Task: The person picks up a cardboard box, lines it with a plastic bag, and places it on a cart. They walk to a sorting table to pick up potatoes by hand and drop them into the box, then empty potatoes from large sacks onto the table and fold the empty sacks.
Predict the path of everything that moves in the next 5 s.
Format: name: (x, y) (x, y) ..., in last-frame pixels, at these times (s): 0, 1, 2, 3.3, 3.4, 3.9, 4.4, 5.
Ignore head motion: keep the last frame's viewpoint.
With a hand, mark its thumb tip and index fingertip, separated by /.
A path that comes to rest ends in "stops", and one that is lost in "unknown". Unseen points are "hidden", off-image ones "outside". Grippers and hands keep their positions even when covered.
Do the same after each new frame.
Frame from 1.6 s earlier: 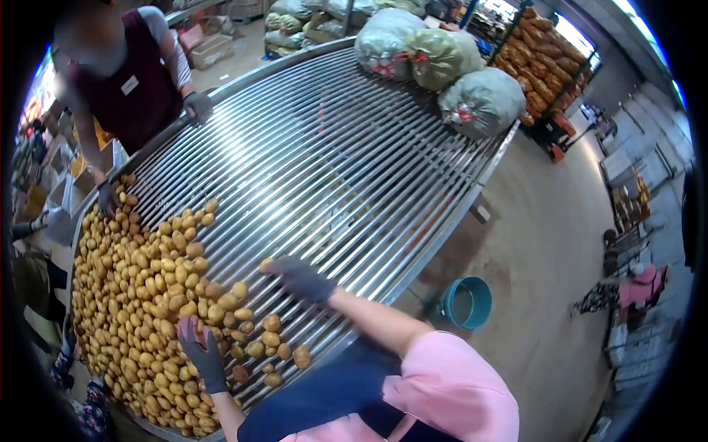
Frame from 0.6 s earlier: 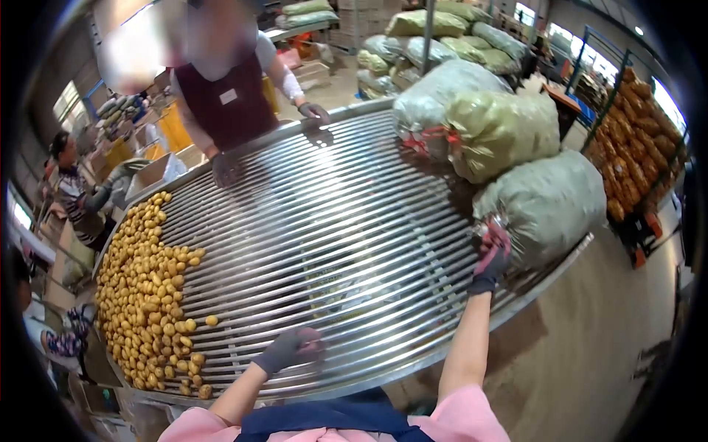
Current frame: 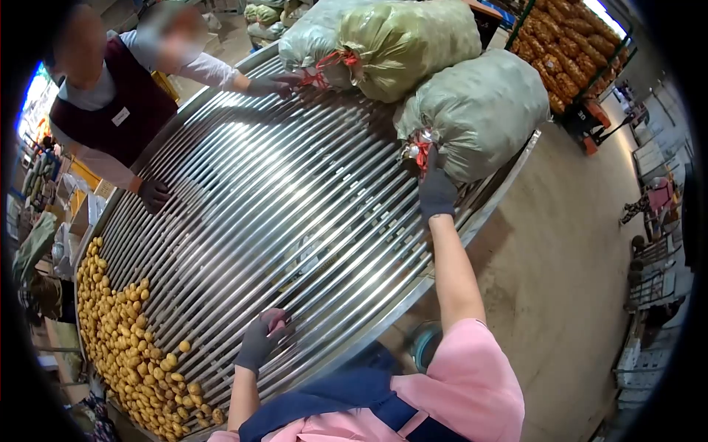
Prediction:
pale grey-green woven sack with red drawstring: (476, 114) (472, 113) (469, 119) (238, 339) (208, 367) (189, 394) (188, 351) (200, 321)
left hand: (285, 328)/(282, 314) (211, 314)/(201, 305) (211, 313)/(201, 302) (176, 356)/(177, 345) (163, 378)/(164, 366) (183, 429)/(164, 407) (176, 393)/(148, 370) (152, 386)/(150, 374)
right hand: (422, 171)/(434, 144) (422, 158)/(432, 158) (409, 170)/(429, 158) (201, 378)/(215, 371) (187, 397)/(200, 393) (188, 434)/(176, 419) (171, 405)/(162, 384) (169, 381)/(164, 358)

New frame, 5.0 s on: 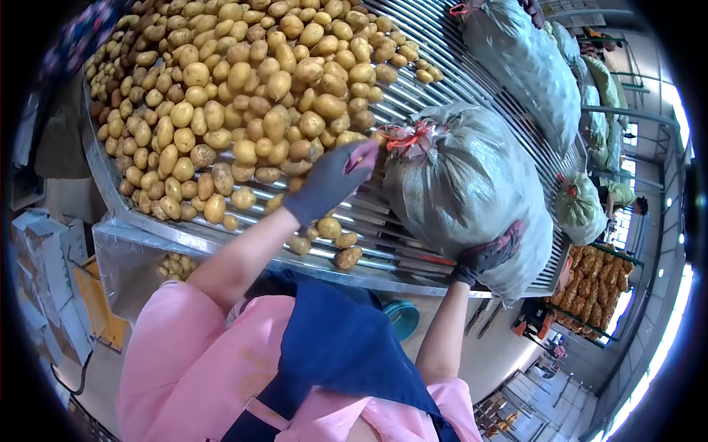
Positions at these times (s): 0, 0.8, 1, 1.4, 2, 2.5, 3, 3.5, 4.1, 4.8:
pale grey-green woven sack with red drawstring: (470, 188) (468, 191) (468, 191) (458, 200) (460, 196) (461, 193) (450, 187) (452, 186) (465, 162) (465, 162)
crumpled white paper: hidden hidden hidden hidden hidden (411, 202) (411, 202) (438, 101) (329, 150) (395, 86)
left hand: (376, 165)/(376, 145) (410, 146)/(412, 154) (402, 152)/(398, 157) (370, 180)/(364, 178) (385, 180)/(380, 160) (333, 225)/(344, 209) (370, 192)/(372, 138) (413, 80)/(419, 69) (289, 135)/(282, 106) (365, 77)/(363, 67)
right hand: (503, 238)/(517, 222) (504, 238)/(516, 223) (504, 238)/(517, 223) (491, 258)/(506, 241) (491, 256)/(507, 238) (492, 258)/(506, 239) (488, 255)/(505, 238) (488, 217)/(509, 201) (461, 225)/(493, 211) (412, 313)/(425, 300)

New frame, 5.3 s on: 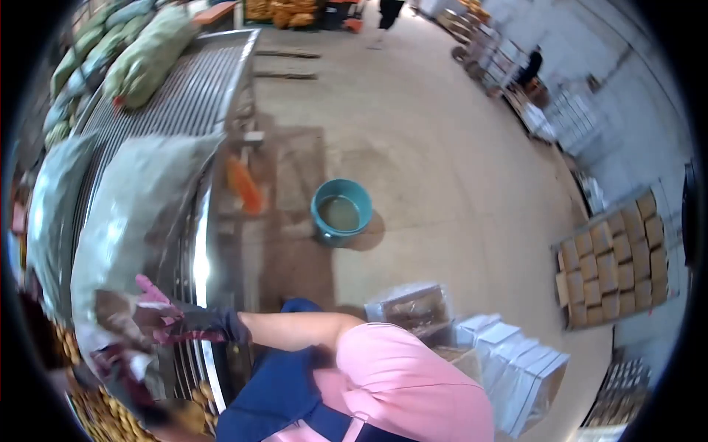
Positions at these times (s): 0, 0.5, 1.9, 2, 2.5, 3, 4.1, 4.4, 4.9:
crumpled white paper: (128, 323) (258, 214) hidden hidden hidden hidden hidden hidden hidden
oblong blemished potato: hidden hidden hidden hidden hidden hidden outside (178, 438) outside
left hand: (113, 360)/(96, 344) (245, 260)/(220, 223) (209, 434)/outside outside outside outside outside (183, 434)/(172, 437) outside
right hand: (161, 335)/(143, 280) (261, 242)/(256, 240) (166, 370)/(150, 376) (174, 396)/(158, 408) outside outside (161, 428)/(156, 432) (157, 415)/(150, 426) (176, 432)/(176, 436)

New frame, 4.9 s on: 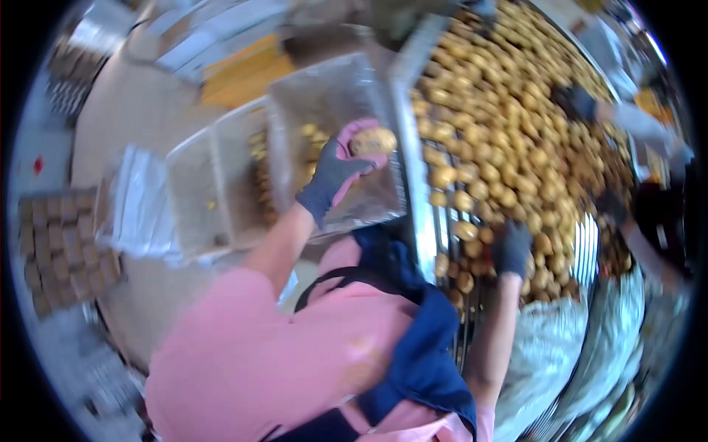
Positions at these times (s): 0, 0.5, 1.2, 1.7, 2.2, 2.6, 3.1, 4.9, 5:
pale grey-green woven sack with red drawstring: (537, 359) (537, 359) (513, 365) (525, 356) (528, 301) (528, 307) (521, 269) (564, 436) (561, 415)
left hand: (381, 158)/(375, 123) (397, 177)/(402, 164) (528, 337)/(528, 320) (584, 310)/(585, 305) (593, 206)/(593, 198) (592, 211)/(596, 185) (480, 267)/(486, 264) (586, 427)/(605, 418) (639, 283)/(653, 263)
right hand: (500, 237)/(503, 223) (490, 309)/(509, 288) outside outside (471, 432)/(468, 420) (494, 415)/(490, 411) unknown

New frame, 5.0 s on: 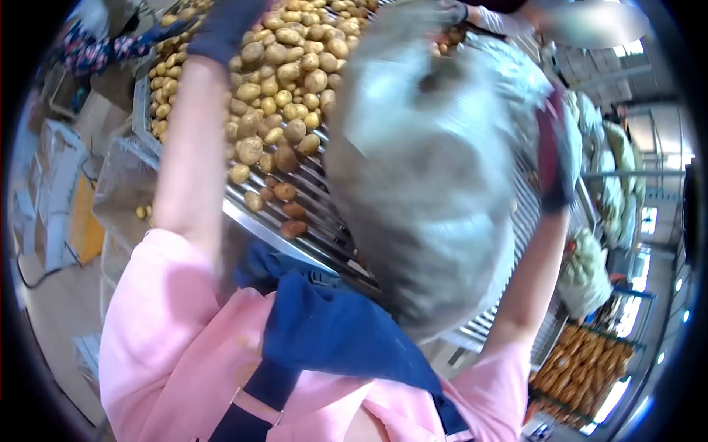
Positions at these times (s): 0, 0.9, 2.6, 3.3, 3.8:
pale grey-green woven sack with red drawstring: (487, 180) (377, 143) (349, 82) (396, 153) (362, 151)
left hand: outside (292, 147)/(312, 149) (253, 9)/outside (304, 208)/(325, 200) (268, 255)/(268, 232)

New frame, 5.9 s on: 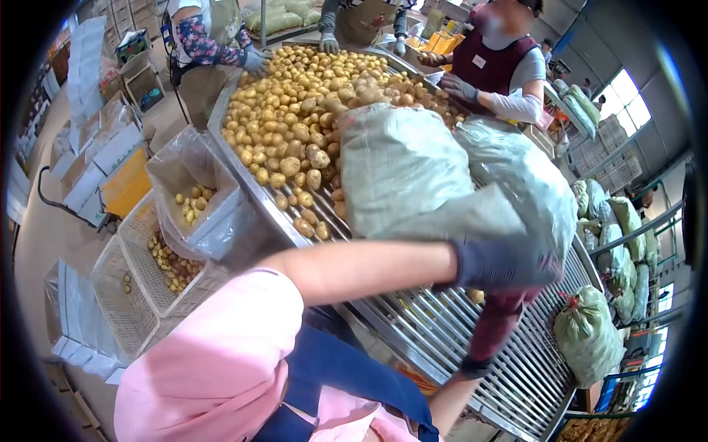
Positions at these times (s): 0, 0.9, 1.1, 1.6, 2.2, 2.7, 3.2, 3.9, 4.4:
pale grey-green woven sack with red drawstring: (415, 182) (443, 75) (417, 57) (524, 172) (379, 375) outside outside outside outside
left hand: (559, 276)/(525, 291) (348, 147)/(380, 160) (364, 103)/(402, 114) (422, 147)/(431, 154) (367, 359)/(367, 367) outside outside outside outside

